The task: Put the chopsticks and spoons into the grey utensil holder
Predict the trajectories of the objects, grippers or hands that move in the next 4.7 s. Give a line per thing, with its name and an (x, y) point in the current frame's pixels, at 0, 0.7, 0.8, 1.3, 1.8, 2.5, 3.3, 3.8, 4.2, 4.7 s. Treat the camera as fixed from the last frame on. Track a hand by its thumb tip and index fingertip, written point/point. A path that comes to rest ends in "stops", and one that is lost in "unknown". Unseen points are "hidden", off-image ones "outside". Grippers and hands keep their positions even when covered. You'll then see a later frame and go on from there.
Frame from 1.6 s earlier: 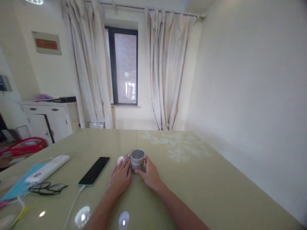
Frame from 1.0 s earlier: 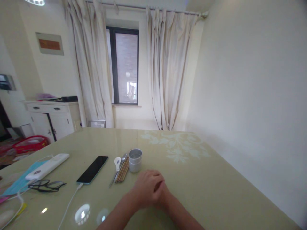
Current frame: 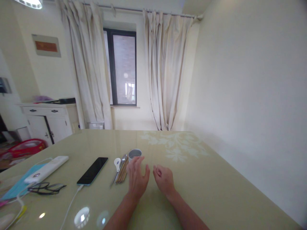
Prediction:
grey utensil holder: (135, 157) (159, 170) (161, 169) (156, 180) stops
wooden chopstick: hidden hidden hidden hidden (147, 152) (174, 154) (163, 158) (159, 158) (157, 158) (156, 158)
wooden chopstick: hidden hidden hidden hidden hidden hidden hidden hidden (145, 154) (169, 156)
left hand: (145, 164)/(143, 157) (150, 178)/(153, 167) (136, 169)/(141, 166) (130, 168)/(130, 169) (140, 160)/(140, 163) (127, 163)/(128, 161) (133, 168)/(132, 162) (136, 169)/(136, 169) (139, 163)/(139, 166) (151, 174)/(155, 168)
right hand: (154, 167)/(159, 177) (156, 180)/(156, 162) (157, 179)/(157, 162) (159, 203)/(150, 181) (164, 164)/(159, 155) (175, 152)/(171, 153) (162, 158)/(159, 158) (158, 161)/(158, 163) (156, 164)/(157, 164) (163, 161)/(159, 159)

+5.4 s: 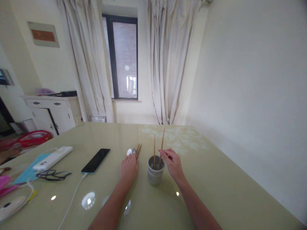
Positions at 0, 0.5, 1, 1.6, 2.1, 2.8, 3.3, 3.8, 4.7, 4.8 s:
wooden chopstick: (162, 147) (158, 150) (158, 152) (158, 152) (158, 152) hidden hidden hidden hidden hidden
wooden chopstick: hidden (139, 154) (144, 144) (177, 146) (162, 150) hidden hidden hidden hidden hidden
wooden chopstick: hidden hidden hidden hidden (141, 158) (149, 146) (178, 145) (164, 149) (162, 150) (162, 150)
wooden chopstick: hidden hidden hidden hidden hidden hidden hidden (136, 152) (149, 143) (149, 142)
left hand: (136, 160)/(136, 158) (137, 161)/(135, 161) (138, 155)/(138, 157) (136, 154)/(137, 156) (137, 161)/(136, 163) (140, 156)/(142, 155) (138, 155)/(139, 156) (133, 160)/(132, 160) (140, 153)/(141, 155) (141, 153)/(142, 155)
right hand: (160, 150)/(158, 155) (156, 154)/(155, 156) (165, 149)/(162, 148) (175, 146)/(170, 144) (162, 150)/(158, 152) (164, 152)/(162, 148) (177, 146)/(174, 145) (163, 151)/(159, 152) stops

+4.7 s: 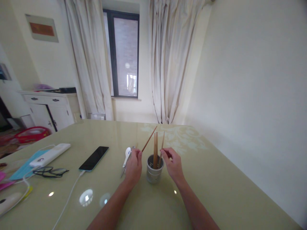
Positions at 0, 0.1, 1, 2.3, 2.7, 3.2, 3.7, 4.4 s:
wooden chopstick: (148, 141) (148, 141) (160, 145) (159, 148) hidden hidden hidden hidden
wooden chopstick: hidden hidden (131, 159) (139, 152) (160, 149) (176, 147) (160, 148) (159, 149)
left hand: (139, 151)/(140, 153) (140, 152)/(141, 153) (147, 159)/(149, 156) (134, 156)/(133, 159) (144, 158)/(146, 158) (130, 154)/(131, 153) (128, 158)/(126, 157) (125, 155)/(127, 157)
right hand: (161, 150)/(160, 153) (161, 150)/(159, 153) (161, 153)/(160, 150) (160, 151)/(157, 154) (164, 155)/(160, 151) (177, 145)/(174, 143) (159, 151)/(156, 152) (158, 153)/(156, 154)

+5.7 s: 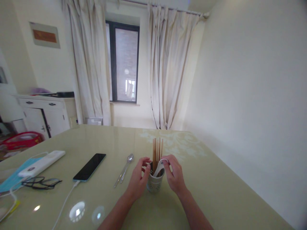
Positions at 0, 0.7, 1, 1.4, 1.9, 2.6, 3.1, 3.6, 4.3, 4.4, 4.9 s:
white ceramic spoon: (161, 166) (158, 171) (158, 171) (157, 171) (157, 172) (154, 175) (153, 174) (153, 172) stops
metal spoon: (122, 172) (129, 162) (128, 161) (131, 153) (139, 156) (146, 162) (147, 161) stops
metal spoon: (126, 169) (126, 169) (126, 169) (126, 169) (126, 169) (126, 169) (126, 169) (130, 166) (160, 166) (165, 161) (162, 169)
left hand: (150, 164)/(150, 160) (126, 165)/(125, 170) (123, 164)/(124, 168) (131, 152)/(131, 151) (140, 157)/(141, 157) (148, 162)/(149, 163) (148, 162)/(150, 161) (126, 166)/(125, 170) (148, 170)/(149, 164) (147, 169)/(145, 158) (154, 176)/(149, 163)
right hand: (165, 160)/(160, 161) (161, 166)/(158, 168) (161, 166)/(158, 167) (160, 166)/(157, 167) (159, 166)/(157, 168) (156, 168)/(154, 171) (155, 169)/(152, 169) (157, 168)/(154, 165) (171, 162)/(166, 162) (176, 159)/(172, 159) (169, 161)/(167, 157)

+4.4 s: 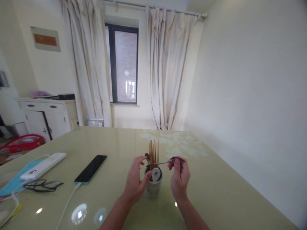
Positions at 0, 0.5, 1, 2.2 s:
grey utensil holder: (153, 183) (154, 182) (154, 181) (159, 173)
metal spoon: (166, 162) (162, 169) (152, 172) (155, 158)
left hand: (149, 170)/(146, 159) (155, 177)/(150, 164) (158, 178)/(153, 163) (153, 186)/(147, 158)
right hand: (177, 159)/(173, 160) (170, 162)/(168, 157) (157, 166)/(156, 160) (155, 170)/(160, 155)

